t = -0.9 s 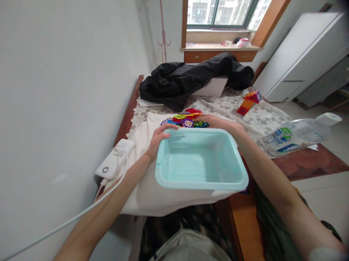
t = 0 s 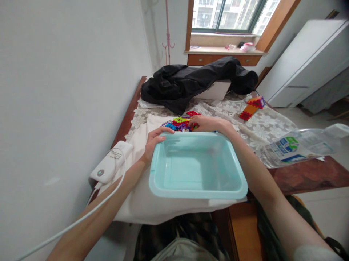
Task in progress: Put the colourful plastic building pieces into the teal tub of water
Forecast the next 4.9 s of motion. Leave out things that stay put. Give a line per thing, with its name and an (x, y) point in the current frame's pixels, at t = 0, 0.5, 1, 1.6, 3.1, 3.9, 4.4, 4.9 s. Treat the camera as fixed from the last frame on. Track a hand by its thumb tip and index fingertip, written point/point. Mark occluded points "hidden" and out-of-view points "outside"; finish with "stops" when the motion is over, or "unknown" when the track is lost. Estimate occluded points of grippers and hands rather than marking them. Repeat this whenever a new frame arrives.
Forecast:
bunch of purple, grey and orange pieces: (191, 128) (191, 129) (196, 126) (195, 144) (185, 173) stops
right hand: (194, 133)/(188, 131) (188, 137)/(183, 135) (192, 127)/(191, 125) (187, 133)/(181, 130) (179, 146)/(179, 148) unknown

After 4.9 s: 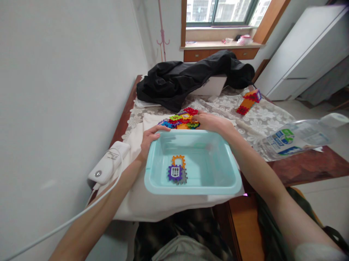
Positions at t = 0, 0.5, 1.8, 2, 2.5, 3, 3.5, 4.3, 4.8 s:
bunch of lime green and orange window pieces: (194, 125) (193, 125) (189, 123) (189, 123) (187, 121) (186, 120) (178, 160) (182, 167) (182, 167)
right hand: (192, 131)/(191, 122) (191, 132)/(189, 120) (191, 126)/(192, 126) (189, 123)/(188, 123) (188, 120)/(184, 116) (187, 116)/(183, 111) (173, 142)/(174, 140) (187, 127)/(183, 128) (191, 128)/(186, 128)

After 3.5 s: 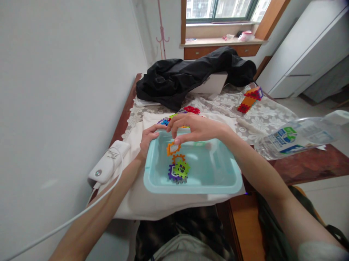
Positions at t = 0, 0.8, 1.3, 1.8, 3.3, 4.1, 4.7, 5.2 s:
bunch of lime green and orange window pieces: (178, 159) (182, 166) stops
bunch of red building pieces: hidden hidden hidden hidden (191, 123) (192, 119) (192, 117) (191, 109)
right hand: (172, 141)/(174, 139) (187, 126)/(183, 127) (191, 126)/(186, 127) unknown

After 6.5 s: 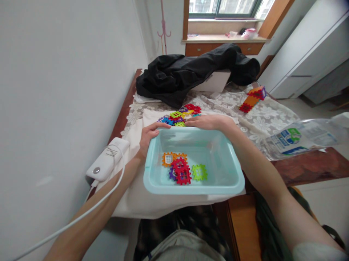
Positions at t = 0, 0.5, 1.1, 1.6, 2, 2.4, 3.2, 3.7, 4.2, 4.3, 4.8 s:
bunch of blue and orange pieces: hidden hidden (194, 119) (193, 119) (194, 120) (195, 119) (193, 122) (190, 120) (188, 110) (186, 119) (187, 130)
right hand: (189, 127)/(183, 129) (188, 127)/(186, 128) (186, 125)/(183, 127) (187, 126)/(187, 128) (187, 126)/(187, 125) (191, 125)/(191, 124) (188, 129)/(191, 130) (187, 121)/(186, 120) (183, 107)/(180, 103) (180, 115)/(178, 112) (180, 131)/(176, 130)

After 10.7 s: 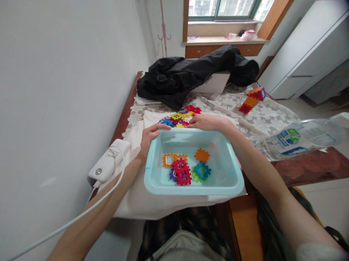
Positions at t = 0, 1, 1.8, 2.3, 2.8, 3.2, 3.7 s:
bunch of lime green and grey pieces: (195, 124) (209, 105) (182, 155) stops
left hand: (160, 133)/(169, 131) (159, 133)/(168, 131) (161, 131)/(167, 127) (166, 133)/(173, 125) (165, 134)/(172, 129) stops
right hand: (186, 130)/(191, 134) (193, 99)/(198, 111) (183, 124)/(181, 127) (186, 126)/(186, 127) unknown

